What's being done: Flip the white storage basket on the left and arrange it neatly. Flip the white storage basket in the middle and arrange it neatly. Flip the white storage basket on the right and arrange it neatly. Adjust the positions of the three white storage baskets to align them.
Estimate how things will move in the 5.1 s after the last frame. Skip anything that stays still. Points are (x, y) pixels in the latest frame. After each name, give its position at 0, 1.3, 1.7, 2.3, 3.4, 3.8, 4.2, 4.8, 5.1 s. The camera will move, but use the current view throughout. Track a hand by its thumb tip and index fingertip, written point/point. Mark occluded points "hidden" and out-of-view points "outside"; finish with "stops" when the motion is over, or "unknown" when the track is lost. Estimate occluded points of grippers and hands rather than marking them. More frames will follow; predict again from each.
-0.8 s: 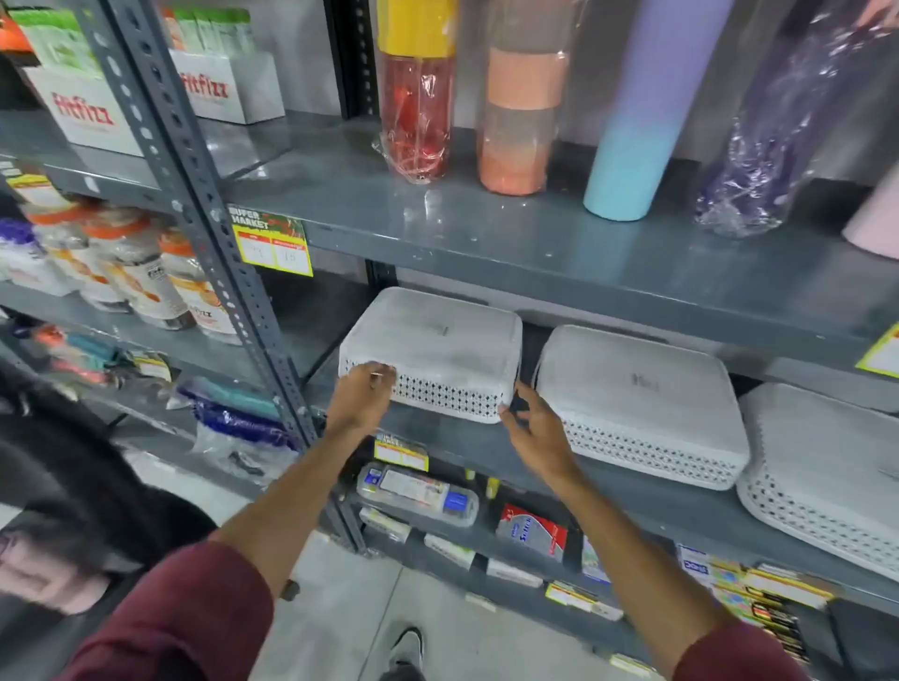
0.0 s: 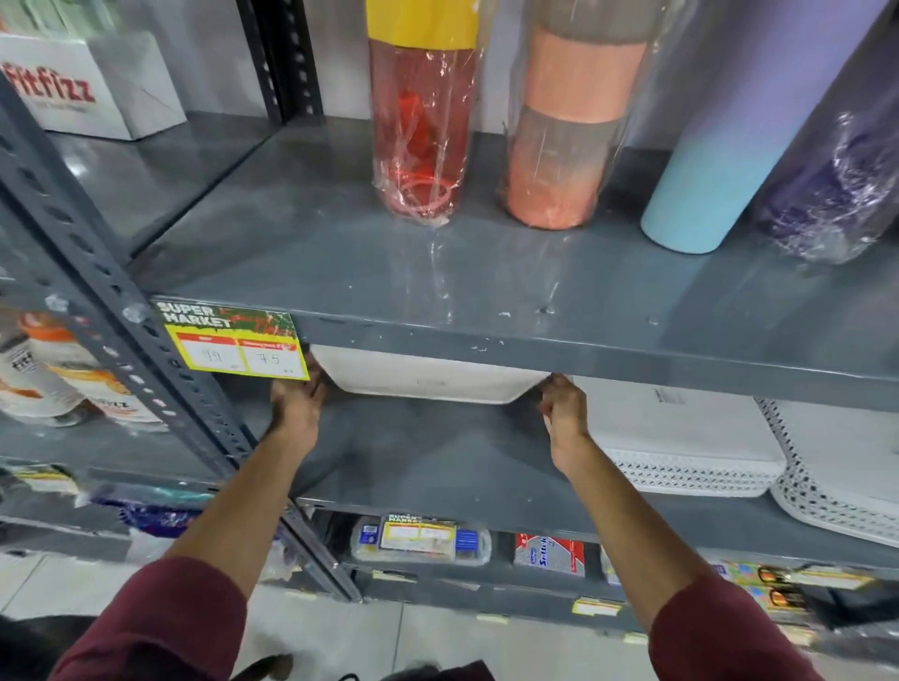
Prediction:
white perforated storage basket: (428, 371) (364, 391) stops
white perforated storage basket: (671, 433) (678, 433) (696, 418) (681, 441) (675, 436) stops
white perforated storage basket: (843, 466) (843, 466) (843, 466) (843, 466) (859, 442) (886, 453) (887, 459) outside outside
left hand: (304, 378)/(318, 354) (597, 405)/(581, 404) (581, 422)/(583, 379) (569, 392)/(563, 402) (816, 454)/(783, 402) (801, 403)/(827, 418) (827, 403)/(814, 415) (709, 421)/(693, 410) (578, 410)/(523, 386)
right hand: (549, 394)/(534, 381) (757, 426)/(745, 421) (795, 437)/(778, 401) (804, 407)/(753, 416) outside outside outside (867, 445)/(873, 417) (783, 427)/(822, 415)

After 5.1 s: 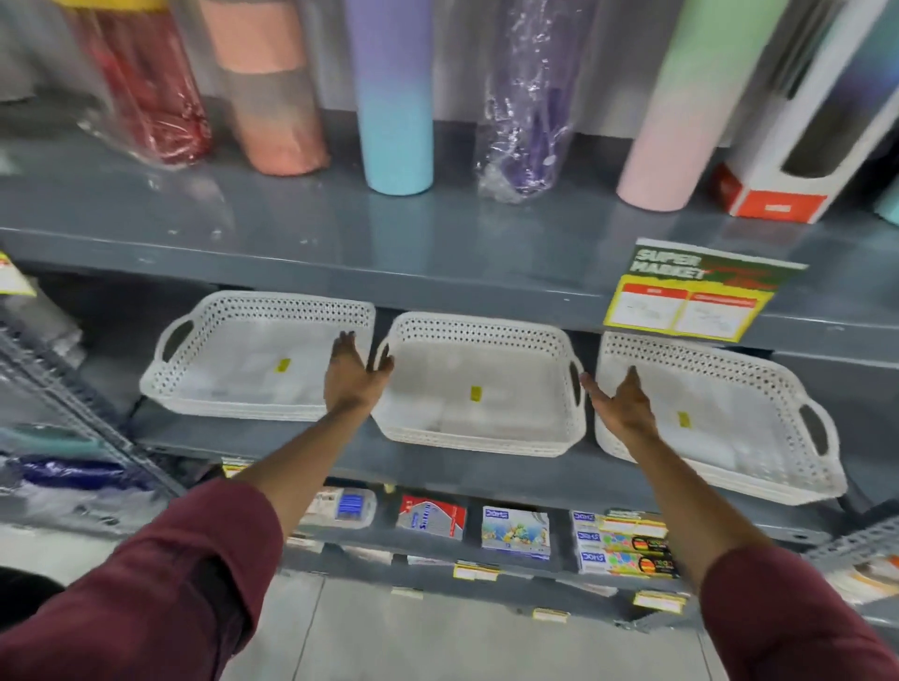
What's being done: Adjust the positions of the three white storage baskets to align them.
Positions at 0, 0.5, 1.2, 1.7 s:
white perforated storage basket: (716, 416) (693, 415) (688, 408) (699, 408)
left hand: (391, 361)/(350, 341) (375, 386)/(370, 383) (381, 357)/(378, 367) (382, 360)/(366, 353)
right hand: (583, 378)/(632, 371) (586, 413)/(585, 414) (584, 382)/(586, 387) (583, 393)/(600, 374)

